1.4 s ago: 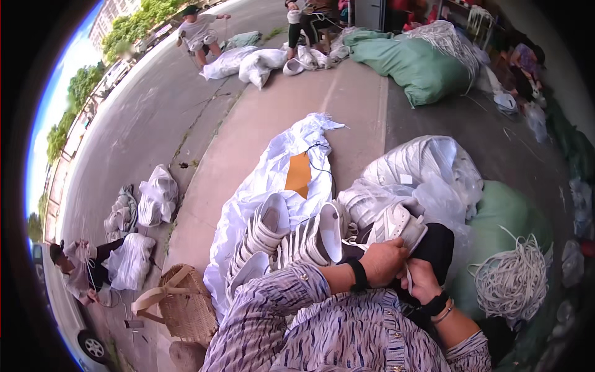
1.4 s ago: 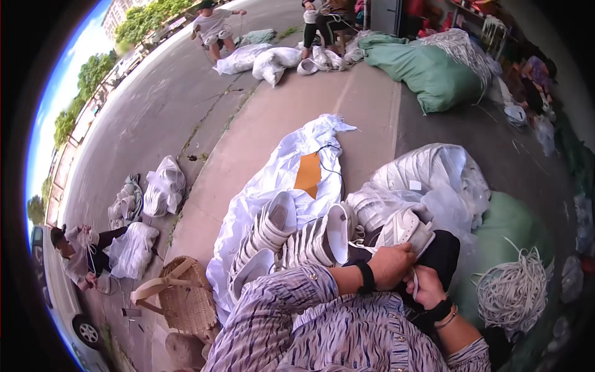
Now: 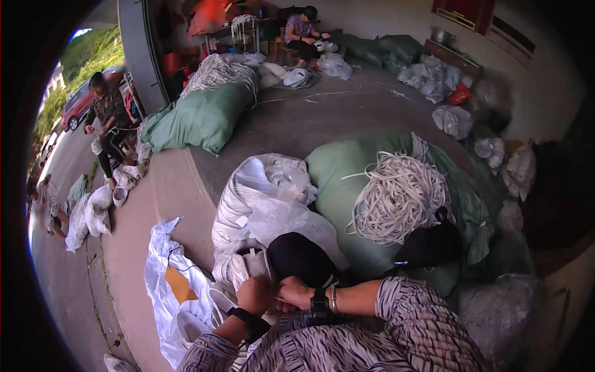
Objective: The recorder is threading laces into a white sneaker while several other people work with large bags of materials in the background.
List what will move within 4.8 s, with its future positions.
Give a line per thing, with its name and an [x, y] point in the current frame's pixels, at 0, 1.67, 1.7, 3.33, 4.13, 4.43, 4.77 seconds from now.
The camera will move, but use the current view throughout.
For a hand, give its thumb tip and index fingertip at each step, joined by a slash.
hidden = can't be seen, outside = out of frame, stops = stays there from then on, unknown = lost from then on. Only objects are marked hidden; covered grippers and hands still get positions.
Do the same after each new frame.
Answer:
white sneaker: [253, 270] hidden hidden [256, 281] stops
flat white shoelace: [280, 299] hidden hidden [312, 243] [277, 296] [274, 292] [276, 298]
left hand: [272, 285]/[266, 287] [260, 259]/[260, 256] [264, 256]/[263, 252] [261, 288]/[257, 272] [258, 298]/[256, 298] [263, 298]/[261, 300] [263, 300]/[262, 302]
right hand: [278, 292]/[273, 296] [255, 288]/[257, 283] [254, 289]/[256, 283] [379, 170]/[372, 175] [275, 283]/[279, 279] [262, 270]/[261, 273] [267, 283]/[269, 290]

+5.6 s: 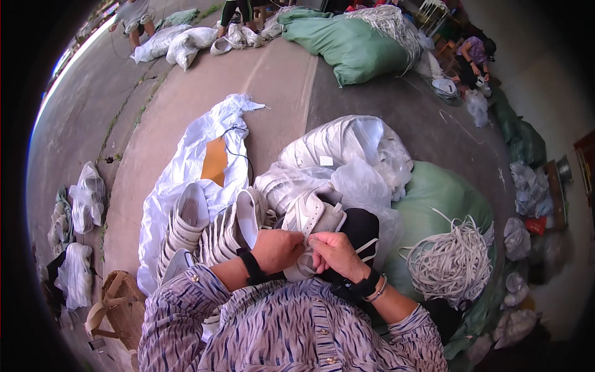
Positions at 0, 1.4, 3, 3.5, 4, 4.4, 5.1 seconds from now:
white sneaker: [310, 226] [312, 220] [314, 233] [322, 247] [321, 222] [321, 222] [310, 224]
flat white shoelace: [310, 253] [365, 242] [402, 202] [415, 215] [434, 234] [344, 248] [322, 244]
left hand: [300, 248]/[293, 247] [300, 248]/[302, 241] [303, 275]/[315, 225] [329, 238]/[340, 216] [344, 245]/[344, 249] [339, 252]/[342, 250] [309, 254]/[309, 246]
right hand: [312, 240]/[311, 254] [307, 233]/[309, 231] [503, 142]/[497, 132] unknown

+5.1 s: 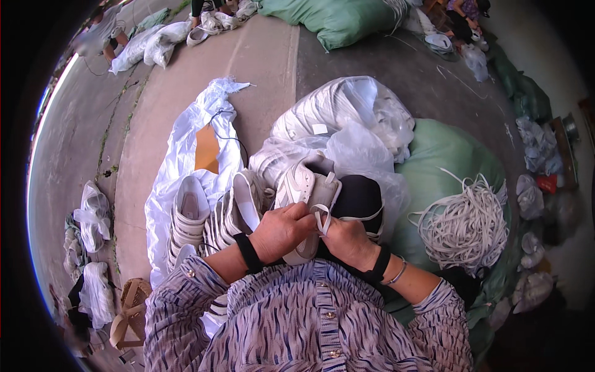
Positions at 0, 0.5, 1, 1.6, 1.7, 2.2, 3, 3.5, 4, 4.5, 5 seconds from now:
white sneaker: [305, 200] [308, 200] [306, 199] [306, 200] [309, 200] [310, 209] [314, 215] [313, 233] [316, 211] [297, 218] [291, 213]
flat white shoelace: [323, 219] [329, 217] [335, 219] [337, 209] [335, 205] [340, 219] [347, 205] [324, 219] [345, 209] [354, 222] [312, 222]
left hand: [309, 232]/[308, 223] [311, 227]/[311, 217] [316, 227]/[321, 224] [313, 237]/[316, 234] [314, 237]/[317, 234] [301, 228]/[304, 220] [294, 241]/[296, 211] [310, 212]/[311, 210] [222, 166]/[226, 169] [309, 193]/[315, 180] [96, 145]/[96, 140]
right hand: [321, 229]/[319, 220] [322, 235]/[326, 229] [332, 229]/[336, 223] [347, 211]/[352, 223] [347, 197]/[351, 211] [339, 182]/[339, 202] [366, 190]/[377, 192] [358, 202]/[367, 201] [403, 212]/[408, 225] [398, 243]/[400, 245] [470, 235]/[464, 233]

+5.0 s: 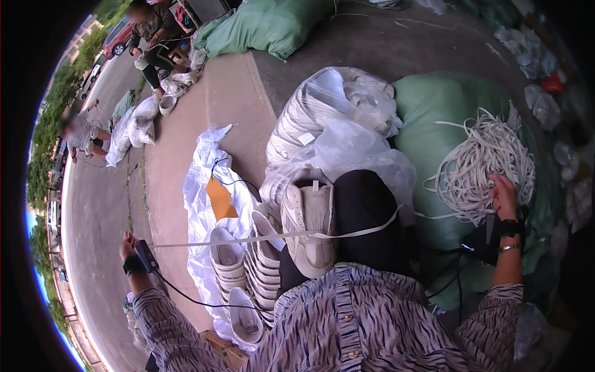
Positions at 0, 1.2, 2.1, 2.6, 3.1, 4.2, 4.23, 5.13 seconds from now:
white sneaker: [310, 228] [307, 228] [307, 230] [301, 225] [291, 194] [304, 195] [305, 195] [305, 233]
flat white shoelace: [321, 234] [311, 240] [312, 242] [319, 239] hidden hidden hidden [303, 224]
left hand: [117, 243]/[114, 238] [294, 240]/[296, 246] [296, 239]/[292, 241] [294, 237]/[293, 236] [288, 229]/[295, 212] [322, 226]/[321, 216] [324, 227]/[322, 217] [214, 179]/[218, 182]
right hand: [490, 176]/[484, 177] [335, 236]/[336, 235] [336, 232]/[330, 228] [324, 224]/[325, 221] [314, 225]/[308, 218] [323, 222]/[329, 221] [324, 222]/[329, 220] [318, 217]/[321, 231]

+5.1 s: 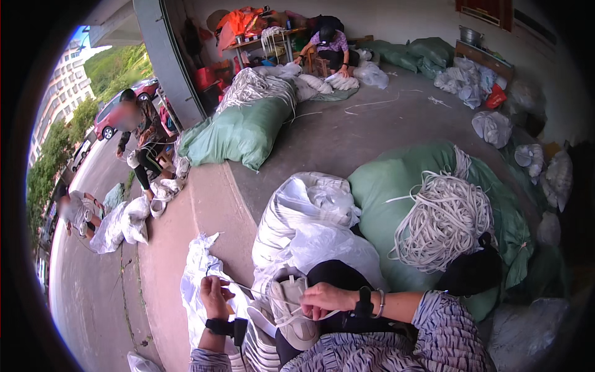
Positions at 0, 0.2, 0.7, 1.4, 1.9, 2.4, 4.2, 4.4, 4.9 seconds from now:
flat white shoelace: [290, 307] [297, 310] [297, 310] [308, 310] [307, 308] [305, 311] [293, 310] [298, 313] [300, 312]
left hand: [214, 276]/[218, 279] [123, 315]/[125, 308] [269, 325]/[272, 319] [291, 305]/[284, 299] [288, 320]/[279, 319] [274, 303]/[270, 301] [234, 312]/[232, 312] [240, 318]/[239, 316] [268, 307]/[268, 300]
right hand: [300, 299]/[306, 310] [424, 188]/[420, 195] [327, 301]/[327, 303] [316, 299]/[318, 298] [326, 311]/[325, 315] [322, 314]/[321, 310] [322, 297]/[323, 295] [339, 300]/[341, 299] [320, 303]/[324, 301]

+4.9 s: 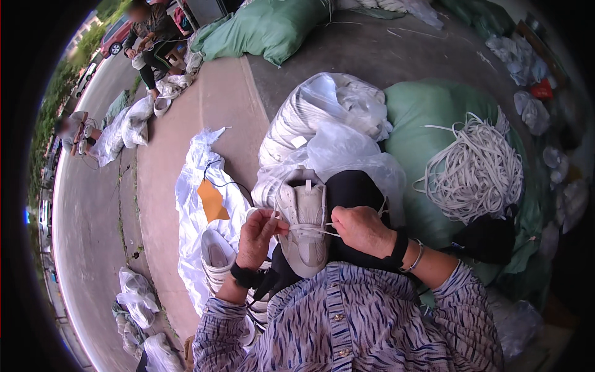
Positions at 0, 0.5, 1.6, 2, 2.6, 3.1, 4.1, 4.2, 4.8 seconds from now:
white sneaker: [303, 228] [301, 229] [304, 232] [312, 234] [321, 245] [321, 245] [309, 228] [309, 228] [304, 229]
flat white shoelace: [309, 229] [309, 232] [311, 235] [301, 234] [296, 219] [322, 210] [317, 224] [319, 226] [327, 206]
left hand: [272, 217]/[274, 208] [287, 230]/[286, 233] [286, 227]/[301, 213] [295, 226]/[296, 217] [294, 193]/[296, 197] [323, 202]/[331, 208] [300, 232]/[296, 222] [305, 236]/[301, 224] [292, 223]/[295, 216]
right hand: [334, 223]/[340, 221] [330, 222]/[336, 222] [326, 218]/[324, 215] [316, 222]/[315, 216] [296, 205]/[294, 210] [335, 170]/[324, 185] [323, 204]/[329, 203] [321, 202]/[326, 203] [363, 177]/[361, 176]

